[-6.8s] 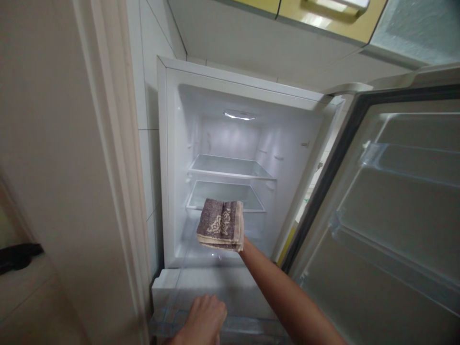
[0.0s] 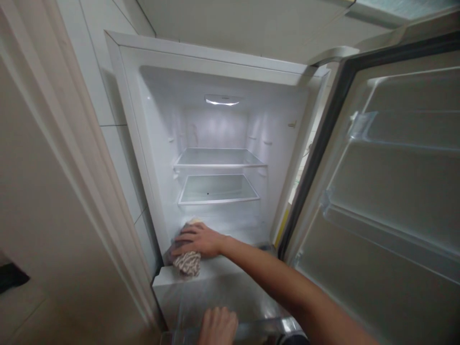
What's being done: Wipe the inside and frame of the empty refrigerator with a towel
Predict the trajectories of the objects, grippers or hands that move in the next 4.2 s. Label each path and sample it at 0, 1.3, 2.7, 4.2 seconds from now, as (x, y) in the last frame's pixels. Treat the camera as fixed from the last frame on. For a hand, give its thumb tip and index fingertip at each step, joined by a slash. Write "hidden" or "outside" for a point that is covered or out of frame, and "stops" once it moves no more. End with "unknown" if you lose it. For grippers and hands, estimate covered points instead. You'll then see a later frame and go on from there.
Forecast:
brown patterned towel: (187, 253) hidden (199, 237) (195, 279)
clear plastic fridge drawer: (229, 286) (224, 271) hidden (215, 260)
left hand: (224, 327)/(233, 324) (218, 328)/(224, 311) unknown

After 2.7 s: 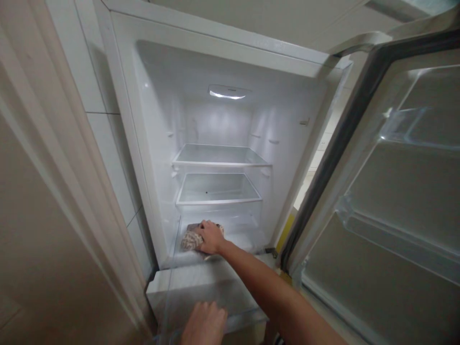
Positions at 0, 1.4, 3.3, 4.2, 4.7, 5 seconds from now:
brown patterned towel: (198, 239) (193, 286) (223, 275) (250, 335) outside outside
clear plastic fridge drawer: hidden (215, 265) (217, 258) stops
right hand: (194, 249)/(194, 233) (198, 287)/(189, 290) (215, 280)/(211, 276) (268, 305)/(240, 300) (246, 319)/(224, 300) (264, 313)/(233, 306)

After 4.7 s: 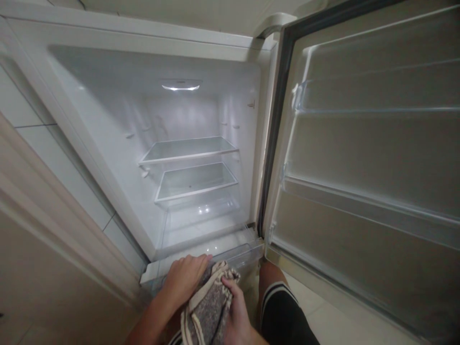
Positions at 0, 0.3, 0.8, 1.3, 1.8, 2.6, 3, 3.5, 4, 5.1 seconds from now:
brown patterned towel: (208, 307) (223, 301) (227, 297) (219, 264) (214, 243) (176, 246) (196, 238) (219, 229) (178, 240) (167, 246)
clear plastic fridge drawer: (201, 238) (201, 240) (201, 242) (203, 246) (207, 257) (200, 255) (199, 243) (200, 250) (202, 258) (205, 259)
left hand: (197, 268)/(209, 258) (197, 271)/(209, 259) (193, 275)/(209, 261) (202, 274)/(207, 270) (213, 295)/(215, 283) (208, 287)/(211, 277) (201, 267)/(201, 252) (206, 280)/(208, 274) (211, 298)/(209, 290) (214, 301)/(212, 291)
right hand: (221, 279)/(206, 271) (235, 271)/(212, 273) (237, 270)/(218, 272) unknown

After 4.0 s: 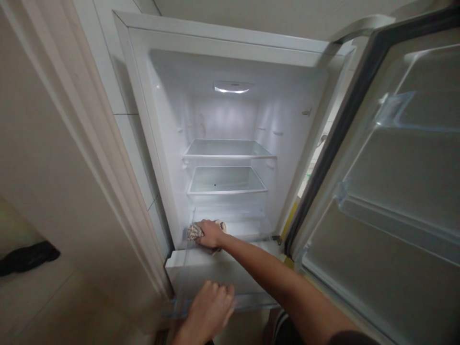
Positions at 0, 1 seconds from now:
brown patterned towel: (203, 235) (193, 238)
right hand: (196, 241)/(196, 232) (191, 254)/(180, 257)

